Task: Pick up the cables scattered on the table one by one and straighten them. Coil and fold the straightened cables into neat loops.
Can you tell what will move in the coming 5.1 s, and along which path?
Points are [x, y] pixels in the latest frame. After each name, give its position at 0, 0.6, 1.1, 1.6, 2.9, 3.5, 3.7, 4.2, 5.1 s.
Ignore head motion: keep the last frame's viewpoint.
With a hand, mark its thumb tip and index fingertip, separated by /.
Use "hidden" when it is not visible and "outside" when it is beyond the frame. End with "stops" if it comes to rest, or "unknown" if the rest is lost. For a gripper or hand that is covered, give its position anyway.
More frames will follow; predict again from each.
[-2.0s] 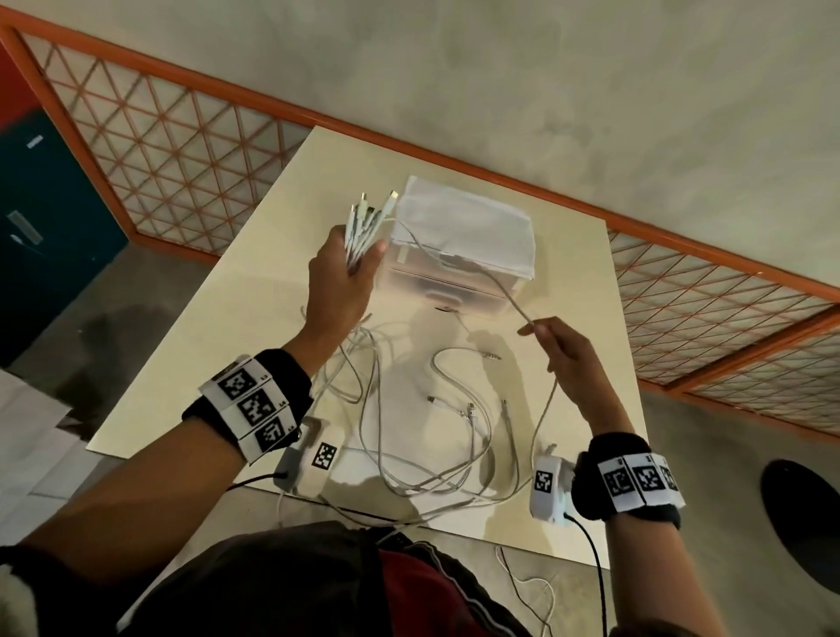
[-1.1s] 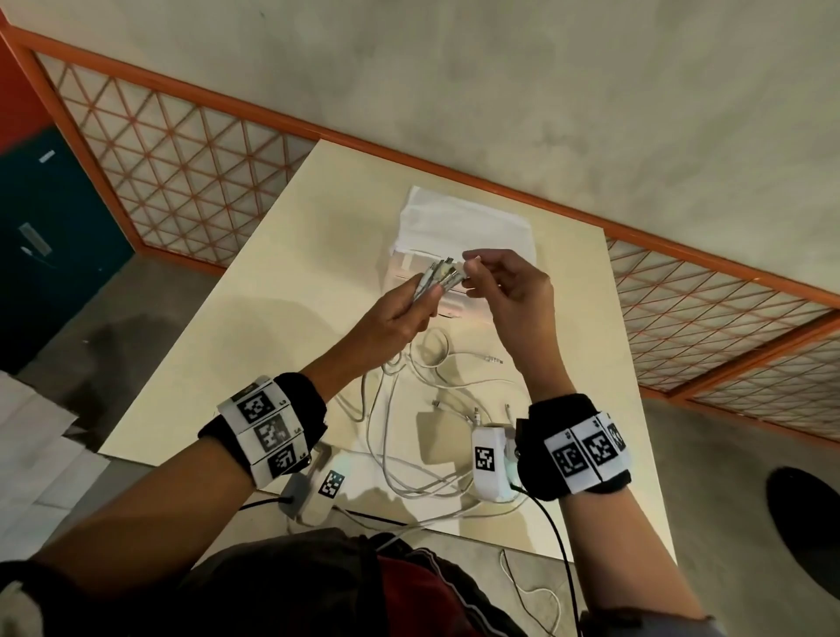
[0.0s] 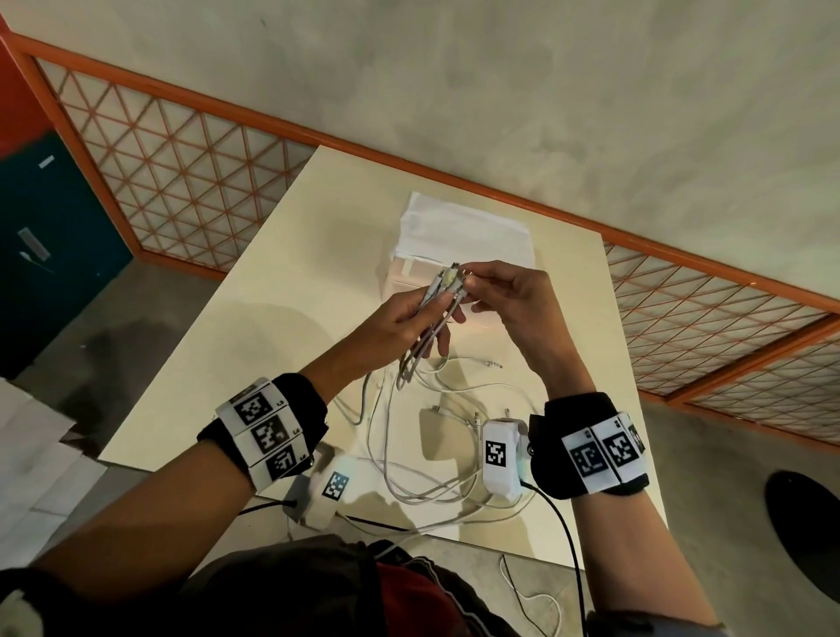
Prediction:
bundle of white cables: [409, 368] [415, 374] [423, 380] [436, 389] [474, 372] [469, 326] [466, 340] [468, 342] [420, 264]
left hand: [446, 292]/[460, 320] [456, 303]/[464, 301] [464, 299]/[474, 308] [484, 325]/[492, 325] [402, 314]/[386, 318] [397, 201]/[375, 251] [360, 195]/[351, 255] [453, 325]/[434, 315] [430, 194]/[429, 217]
right hand: [465, 281]/[457, 269] [465, 267]/[448, 252] [472, 279]/[480, 283] [480, 293]/[470, 276] [467, 290]/[495, 323] [451, 356]/[468, 378] [453, 363]/[462, 385] [469, 311]/[492, 357] [504, 310]/[505, 344]

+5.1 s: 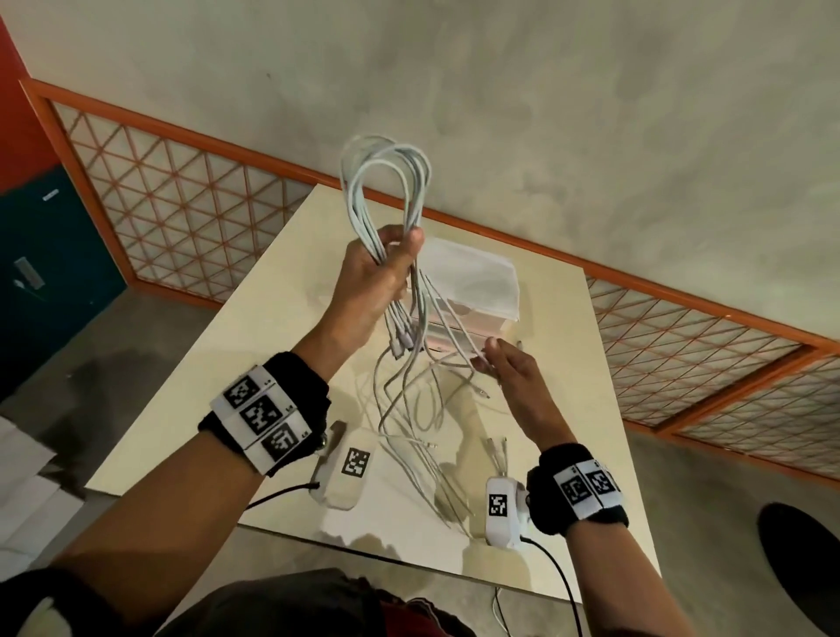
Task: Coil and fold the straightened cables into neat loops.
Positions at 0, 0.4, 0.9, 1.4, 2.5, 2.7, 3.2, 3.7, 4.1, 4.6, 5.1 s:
bundle of white cables: [409, 296] [418, 286] [426, 290] [430, 314] [440, 313] [445, 299] [424, 261] [453, 309] [435, 341] [437, 355] [437, 398]
left hand: [418, 233]/[417, 253] [424, 210]/[420, 231] [437, 215]/[434, 233] [456, 267]/[456, 280] [478, 289]/[471, 301] [467, 278]/[464, 285] [435, 214]/[436, 223] [458, 310]/[451, 320] [451, 334]/[445, 342] [447, 360]/[431, 364] [442, 385]/[435, 359]
right hand: [488, 338]/[490, 370] [489, 363]/[480, 397] [505, 397]/[504, 392] [497, 319]/[489, 322] [422, 338]/[414, 336] [442, 329]/[442, 343] [443, 402]/[464, 426] [516, 339]/[529, 341] [459, 407]/[474, 325] [461, 334]/[463, 267] [446, 383]/[465, 384]

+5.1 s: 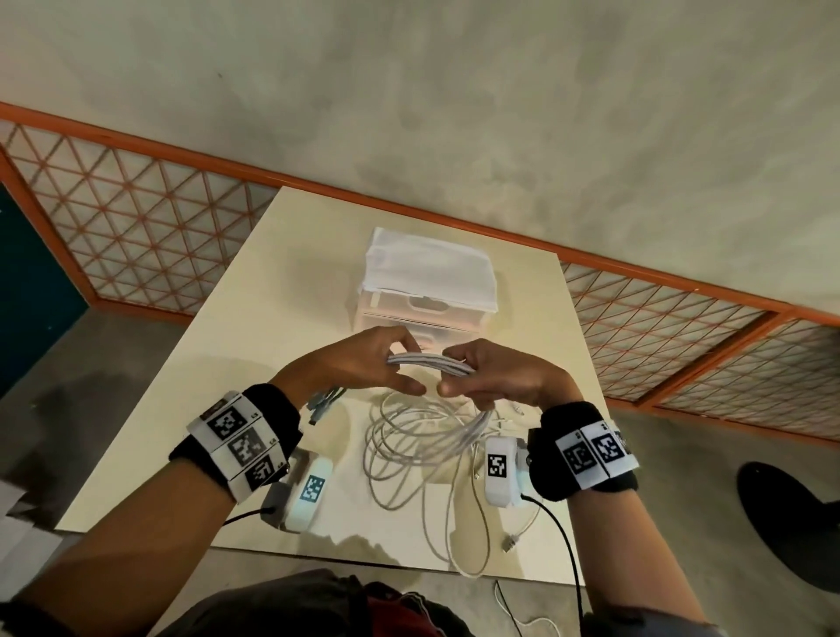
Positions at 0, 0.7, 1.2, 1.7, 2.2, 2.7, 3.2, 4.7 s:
bundle of white cables: [423, 401] [426, 382] [408, 355] [415, 350] [434, 346] [439, 332] [438, 336] [473, 324]
left hand: [426, 387]/[418, 360] [401, 321]/[394, 360] [361, 264]/[365, 297] [371, 256]/[395, 295] [439, 285]/[438, 306] [425, 252]/[433, 276] [418, 257]/[431, 293] [479, 272]/[473, 300]
right hand: [430, 386]/[449, 385] [451, 296]/[462, 317] [451, 297]/[433, 353] [444, 285]/[434, 334] [444, 276]/[411, 300] [441, 297]/[439, 323] [432, 325]/[430, 350] [474, 344]/[494, 315]

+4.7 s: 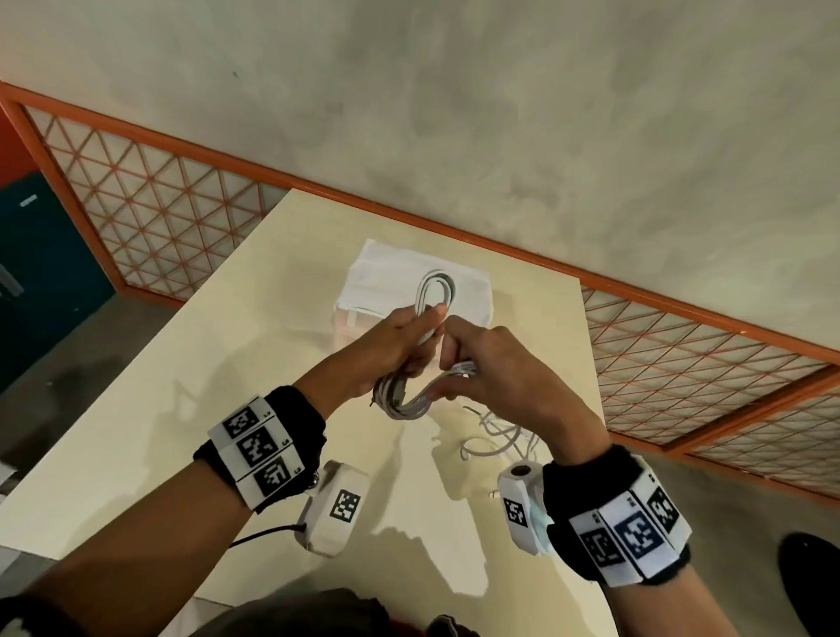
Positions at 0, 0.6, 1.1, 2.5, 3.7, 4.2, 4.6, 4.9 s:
bundle of white cables: [427, 368] [434, 388] [428, 378] [436, 373] [438, 373] [436, 375] [438, 380] [431, 400]
left hand: [444, 305]/[430, 339] [464, 333]/[474, 366] [460, 348]/[444, 384] [454, 368]/[427, 388] [474, 346]/[467, 366] [474, 352]/[469, 361] [478, 364]/[473, 370] [480, 403]/[463, 415]
right hand: [426, 391]/[447, 362] [442, 392]/[456, 337] [462, 375]/[475, 399] [492, 311]/[500, 361] [471, 315]/[458, 323] [475, 316]/[460, 278] [473, 334]/[445, 324] [452, 377]/[457, 355]

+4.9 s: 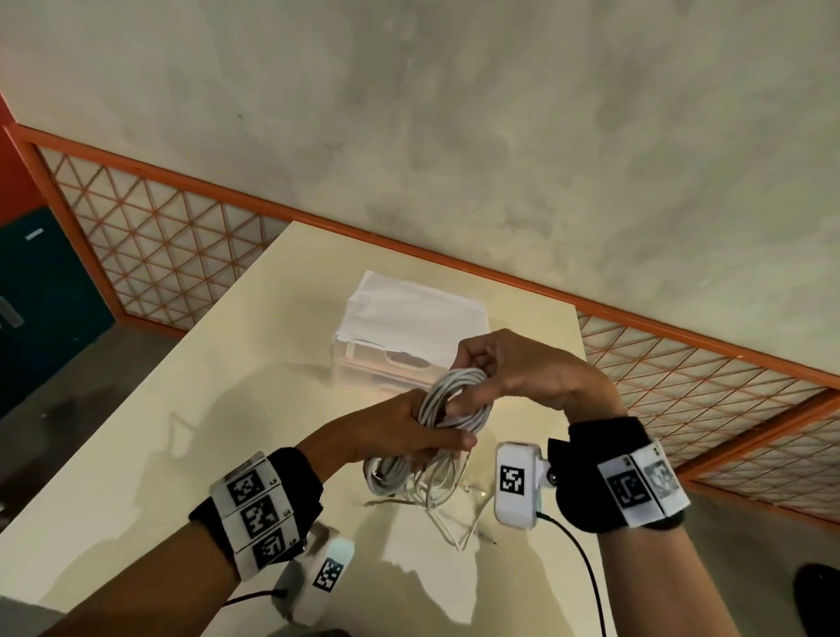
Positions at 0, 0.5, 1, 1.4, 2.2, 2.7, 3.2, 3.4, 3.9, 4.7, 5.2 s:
bundle of white cables: [429, 436] [415, 395] [382, 362] [366, 345] [359, 349] [335, 328] [340, 325] [356, 337] [349, 335] [393, 358] [420, 375]
left hand: [477, 438]/[462, 450] [447, 356]/[449, 386] [392, 318]/[400, 352] [371, 297]/[380, 314] [353, 287]/[349, 312] [329, 257]/[324, 282] [341, 255]/[341, 278] [362, 268]/[367, 291] [346, 272]/[351, 300] [423, 325]/[405, 345] [453, 346]/[461, 372]
right hand: [450, 412]/[454, 390] [403, 436]/[395, 402] [390, 389]/[390, 398] [384, 391]/[377, 334] [392, 417]/[392, 377] [436, 450]/[422, 425] [435, 474]/[425, 453] [408, 401]/[404, 385] [376, 417]/[361, 423] [448, 386]/[433, 377] [434, 383]/[460, 356]

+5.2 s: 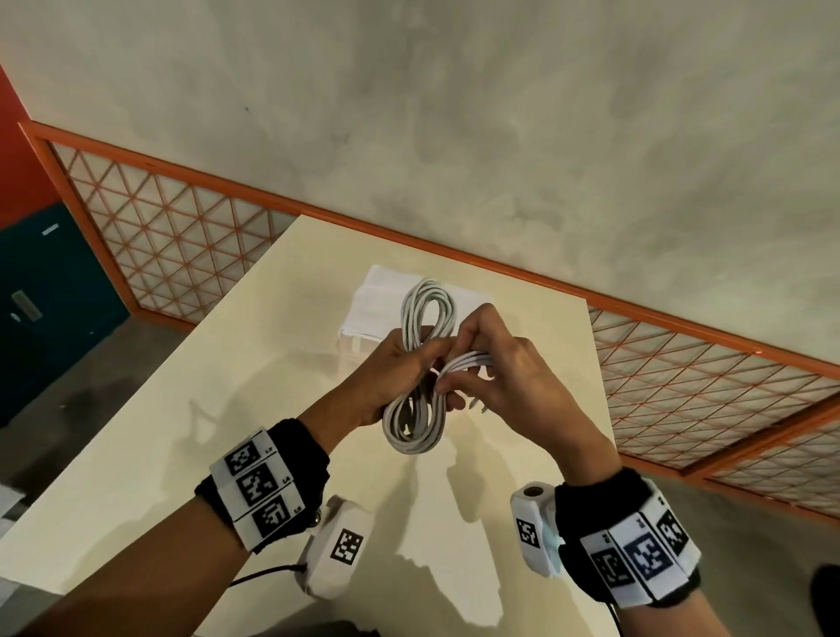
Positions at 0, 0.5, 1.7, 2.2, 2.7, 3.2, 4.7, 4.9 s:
bundle of white cables: [424, 370] [427, 380] [434, 426] [432, 436] [429, 416] [437, 408] [421, 385] [423, 387]
left hand: [458, 341]/[466, 367] [470, 348]/[463, 392] [471, 365]/[466, 418] [497, 412]/[464, 443] [468, 376]/[454, 415] [479, 379]/[481, 380] [459, 357]/[455, 367] [465, 366]/[459, 379]
right hand: [438, 378]/[465, 351] [433, 388]/[483, 348] [452, 346]/[466, 365] [442, 364]/[470, 373] [495, 341]/[465, 334] [504, 333]/[460, 328] [393, 413]/[399, 392] [395, 416]/[399, 396]

